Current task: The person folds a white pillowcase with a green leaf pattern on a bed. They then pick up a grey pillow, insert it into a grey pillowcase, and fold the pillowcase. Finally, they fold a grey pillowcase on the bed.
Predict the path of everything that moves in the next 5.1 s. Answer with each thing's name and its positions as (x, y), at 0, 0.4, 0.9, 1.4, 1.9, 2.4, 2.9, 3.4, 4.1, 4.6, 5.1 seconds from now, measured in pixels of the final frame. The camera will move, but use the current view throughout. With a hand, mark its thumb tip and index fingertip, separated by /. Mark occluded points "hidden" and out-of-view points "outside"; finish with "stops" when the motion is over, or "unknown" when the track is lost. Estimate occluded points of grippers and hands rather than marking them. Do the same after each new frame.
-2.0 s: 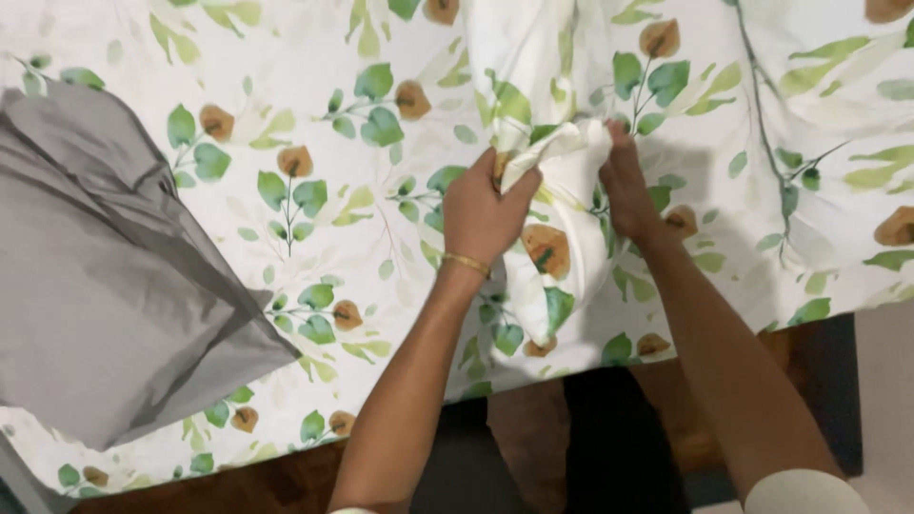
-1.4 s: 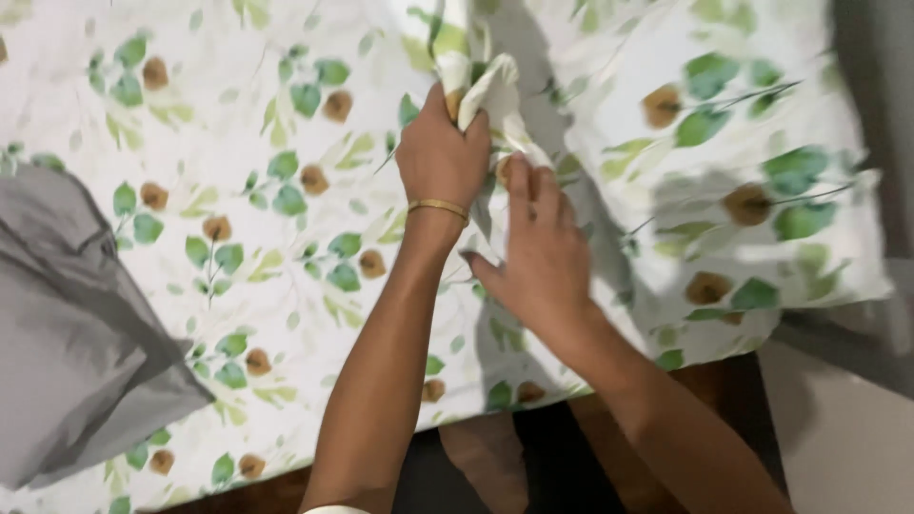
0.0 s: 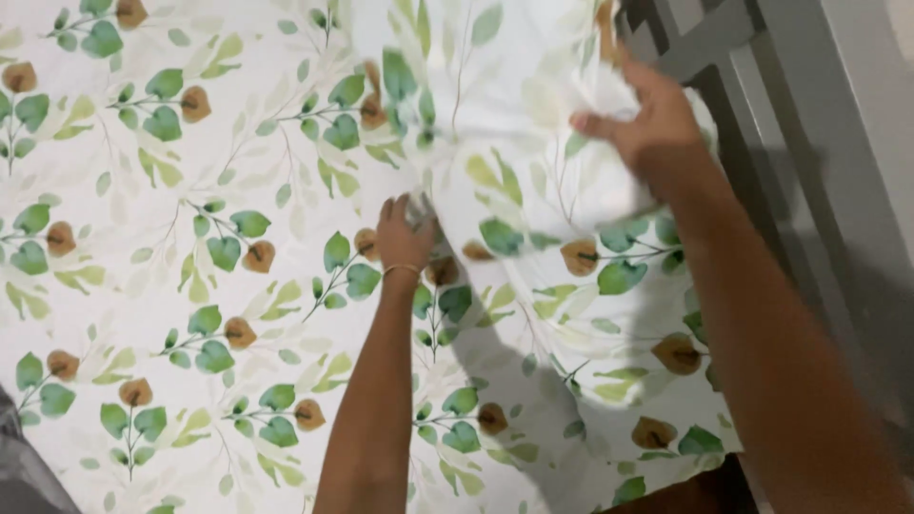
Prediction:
white leaf-patterned pillow: (507, 100) (493, 12) (517, 4) (502, 3) outside outside outside outside outside outside outside
left hand: (427, 219)/(404, 196) (424, 156)/(388, 116) (402, 211)/(379, 152) (401, 212)/(372, 155) (399, 210)/(371, 156) (398, 198)/(370, 145) (403, 186)/(372, 135) (400, 186)/(370, 134) (402, 198)/(371, 150) (408, 211)/(379, 164) (407, 212)/(378, 164)
right hand: (582, 127)/(609, 53) (573, 25)/outside (586, 19)/outside (581, 2)/outside (471, 61)/(491, 26) (440, 216)/(422, 187) (436, 213)/(425, 183) (499, 46)/(584, 68) (518, 87)/(568, 92) (519, 67)/(559, 77) (512, 45)/(560, 68)

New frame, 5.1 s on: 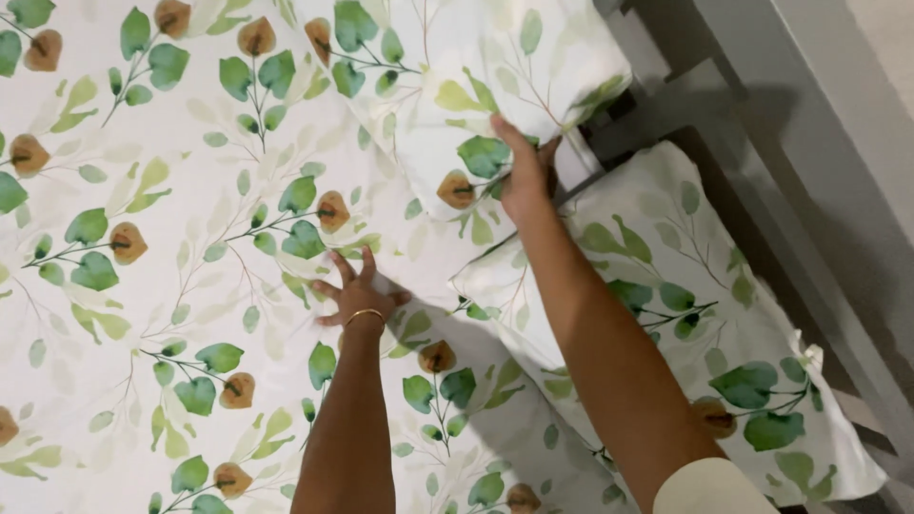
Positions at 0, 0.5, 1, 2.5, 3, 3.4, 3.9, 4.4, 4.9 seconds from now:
white leaf-patterned pillow: (464, 71) (491, 103) stops
white leaf-patterned pillow: (671, 328) (654, 341) (647, 313) outside stops
left hand: (407, 295)/(368, 247) (402, 296)/(362, 244) (403, 291)/(363, 239) outside/(423, 483) outside outside outside outside outside
right hand: (495, 117)/(548, 121) (527, 234)/(557, 212) (530, 209)/(576, 201) (441, 492)/(438, 452) outside outside outside outside outside

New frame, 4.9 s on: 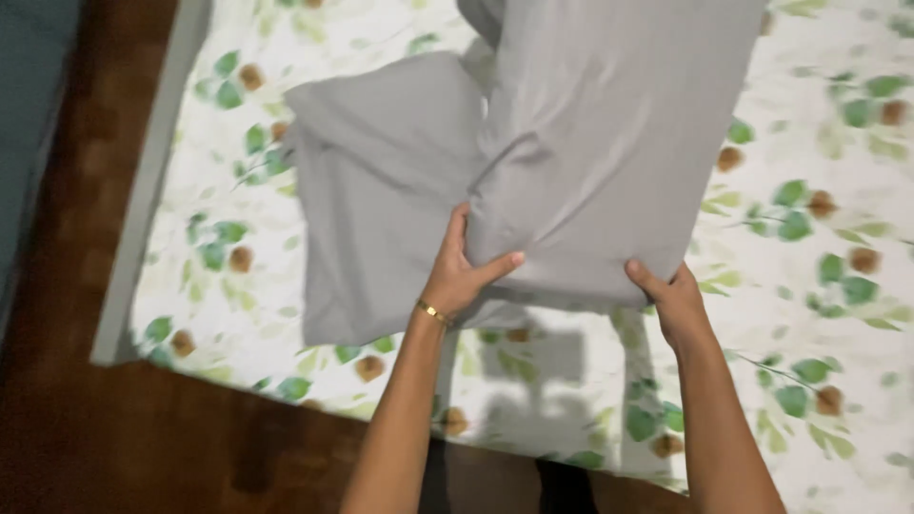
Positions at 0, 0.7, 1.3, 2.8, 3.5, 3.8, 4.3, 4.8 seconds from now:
grey striped pillow: (607, 121) (689, 199) (689, 216) outside (708, 191) (706, 191) (699, 210) (706, 201)
left hand: (523, 263)/(487, 206) (571, 296)/(532, 275) (584, 263)/(549, 274) (705, 67)/(686, 35) (587, 254)/(555, 251) (591, 265)/(583, 270) (561, 281)/(543, 274) (583, 238)/(577, 240)
right hand: (624, 265)/(653, 249) (670, 336)/(694, 336) (665, 328)/(690, 330) outside (754, 316)/(754, 318) (729, 302)/(739, 315) (733, 335)/(731, 337) (773, 302)/(772, 304)

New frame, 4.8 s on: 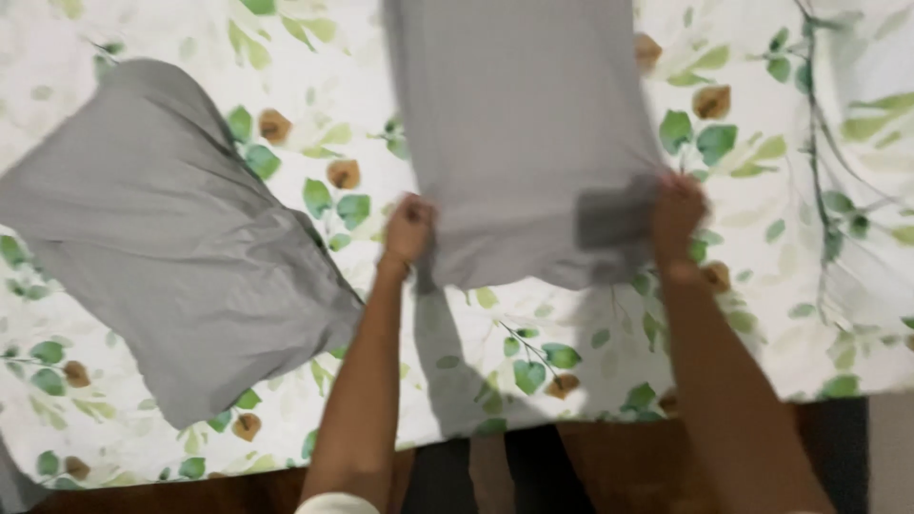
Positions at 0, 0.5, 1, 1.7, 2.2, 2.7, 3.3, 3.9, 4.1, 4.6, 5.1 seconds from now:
grey striped pillow: (526, 121) (513, 123) (494, 141) (476, 142) (491, 154) (509, 159) (551, 156) (573, 125) (569, 133) (572, 117) (548, 138)
left hand: (430, 212)/(429, 214) (371, 213)/(367, 211) (377, 224)/(365, 221) (507, 266)/(503, 264) (502, 288)/(502, 281) (390, 204)/(378, 197) (490, 275)/(485, 278) (517, 247)/(520, 242) (392, 180)/(369, 157) (401, 209)/(400, 224) (386, 283)/(388, 291)
right hand: (656, 190)/(658, 191) (631, 232)/(625, 228) (567, 206)/(574, 202) (574, 216)/(571, 223) (626, 170)/(623, 174) (589, 164)/(603, 170) (595, 227)/(649, 243) (652, 235)/(655, 250) (641, 278)/(610, 293) (694, 233)/(698, 242) (667, 261)/(668, 290)

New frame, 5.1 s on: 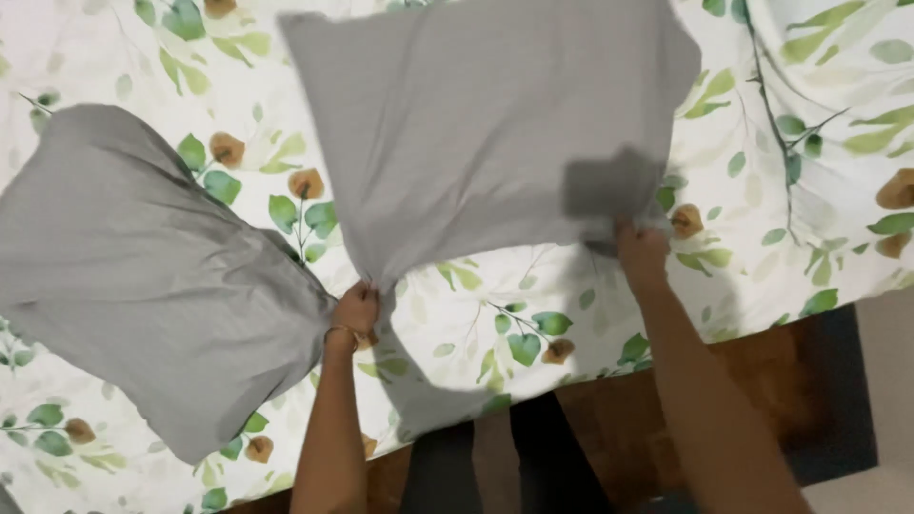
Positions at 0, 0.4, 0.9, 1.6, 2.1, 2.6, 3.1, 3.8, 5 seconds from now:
grey striped pillow: (493, 121) (494, 138) (487, 144) (509, 154) (499, 163) (494, 165) (505, 165) (486, 147) (467, 154)
left hand: (361, 290)/(365, 298) (365, 264)/(347, 267) (364, 265)/(356, 279) (378, 288)/(372, 294) (379, 299)/(365, 301) (358, 294)/(340, 270) (332, 193)/(334, 202) (356, 265)/(346, 258) (359, 299)/(352, 301)
right hand: (629, 222)/(635, 250) (651, 221)/(671, 208) (631, 243)/(641, 240) (680, 166)/(670, 179) (677, 198)/(676, 208) (662, 119)/(663, 117) (692, 94)/(686, 90) (621, 181)/(648, 179) (610, 226)/(629, 211)

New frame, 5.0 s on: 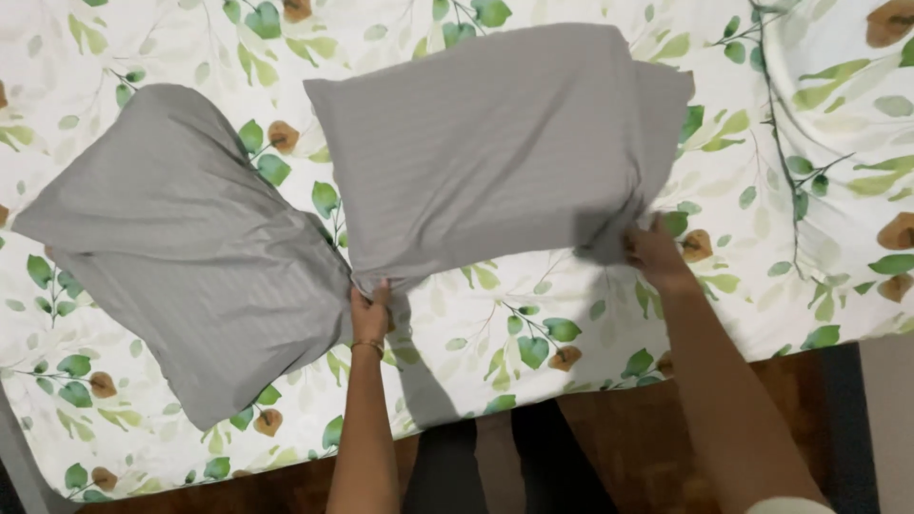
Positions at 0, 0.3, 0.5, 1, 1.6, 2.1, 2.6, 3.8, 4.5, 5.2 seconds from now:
grey striped pillow: (497, 150) (519, 152) (524, 175) (506, 165) (501, 175) (516, 173) (503, 177) (507, 173) (499, 163) (492, 149)
left hand: (381, 277)/(374, 280) (333, 267)/(327, 274) (353, 296)/(350, 318) (378, 315)/(368, 315) (370, 326)/(359, 332) (385, 294)/(376, 302) (376, 280)/(370, 280) (385, 323)/(385, 312) (313, 272)/(322, 257) (315, 228)/(323, 218)
right hand: (627, 231)/(645, 218) (732, 196)/(741, 203) (738, 237)/(734, 229) (612, 244)/(620, 249) (632, 234)/(631, 244) (650, 260)/(658, 274) (627, 235)/(635, 241) (654, 267)/(651, 263) (717, 218)/(709, 214) (690, 151)/(681, 142)

